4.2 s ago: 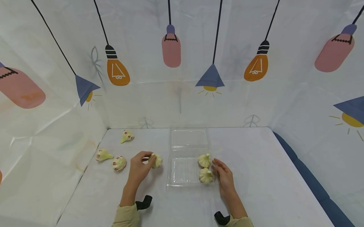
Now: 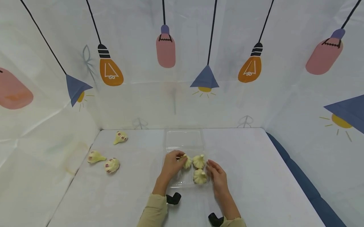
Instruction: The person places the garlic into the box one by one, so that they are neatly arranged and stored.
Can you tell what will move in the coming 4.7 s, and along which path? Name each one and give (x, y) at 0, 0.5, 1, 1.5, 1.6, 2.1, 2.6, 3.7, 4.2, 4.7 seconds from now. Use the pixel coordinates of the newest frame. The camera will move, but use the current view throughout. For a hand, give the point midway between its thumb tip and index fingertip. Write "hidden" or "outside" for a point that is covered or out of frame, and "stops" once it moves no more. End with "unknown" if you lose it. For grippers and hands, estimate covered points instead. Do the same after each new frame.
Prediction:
left hand: (186, 158) (187, 159) (187, 159) (188, 159) (188, 159) (188, 160) (187, 159) (161, 160) (137, 164) (111, 166)

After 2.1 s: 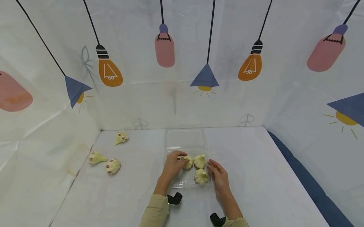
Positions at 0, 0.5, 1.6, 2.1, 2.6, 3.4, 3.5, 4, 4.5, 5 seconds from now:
garlic bulb: (113, 166) (113, 166) (113, 166) (113, 166) (113, 166) (113, 166) (112, 166) (116, 164) (123, 166) (125, 167)
left hand: (188, 160) (188, 159) (162, 160) (138, 165) (111, 167) (101, 169) (102, 168) (110, 166) (113, 169) (124, 162)

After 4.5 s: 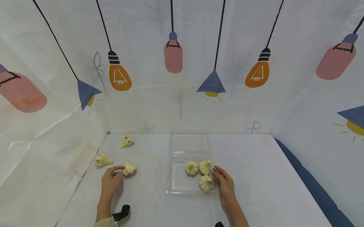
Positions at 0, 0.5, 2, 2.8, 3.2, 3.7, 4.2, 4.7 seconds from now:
garlic bulb: (129, 169) (132, 170) (149, 170) (156, 170) (160, 171) (168, 172) (178, 175) (187, 177)
left hand: (120, 171) (130, 165) (145, 167) (154, 168) (157, 169) (167, 170) (178, 173) (186, 175)

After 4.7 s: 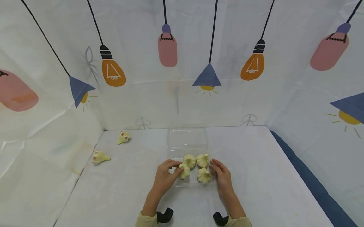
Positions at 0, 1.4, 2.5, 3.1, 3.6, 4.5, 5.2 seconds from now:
garlic bulb: (184, 171) (190, 175) stops
left hand: (183, 169) (190, 173) (193, 175) (193, 174) (192, 173) (182, 168) (157, 155)

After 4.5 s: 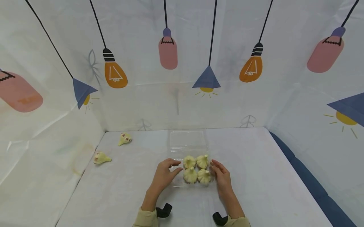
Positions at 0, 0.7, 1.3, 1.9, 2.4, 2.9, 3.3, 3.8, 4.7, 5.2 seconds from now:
left hand: (182, 168) (158, 155) (139, 153) (120, 145) (115, 140) (115, 140) (117, 140) (120, 143) (119, 142) (122, 138)

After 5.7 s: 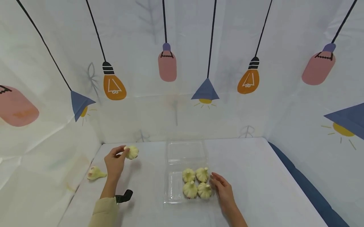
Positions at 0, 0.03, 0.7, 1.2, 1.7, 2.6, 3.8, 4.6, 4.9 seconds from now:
garlic bulb: (132, 152) (132, 152) (147, 161) (158, 166) (166, 170) (172, 170) (175, 174) stops
left hand: (125, 148) (126, 148) (142, 156) (155, 161) (164, 165) (171, 165) (175, 168) stops

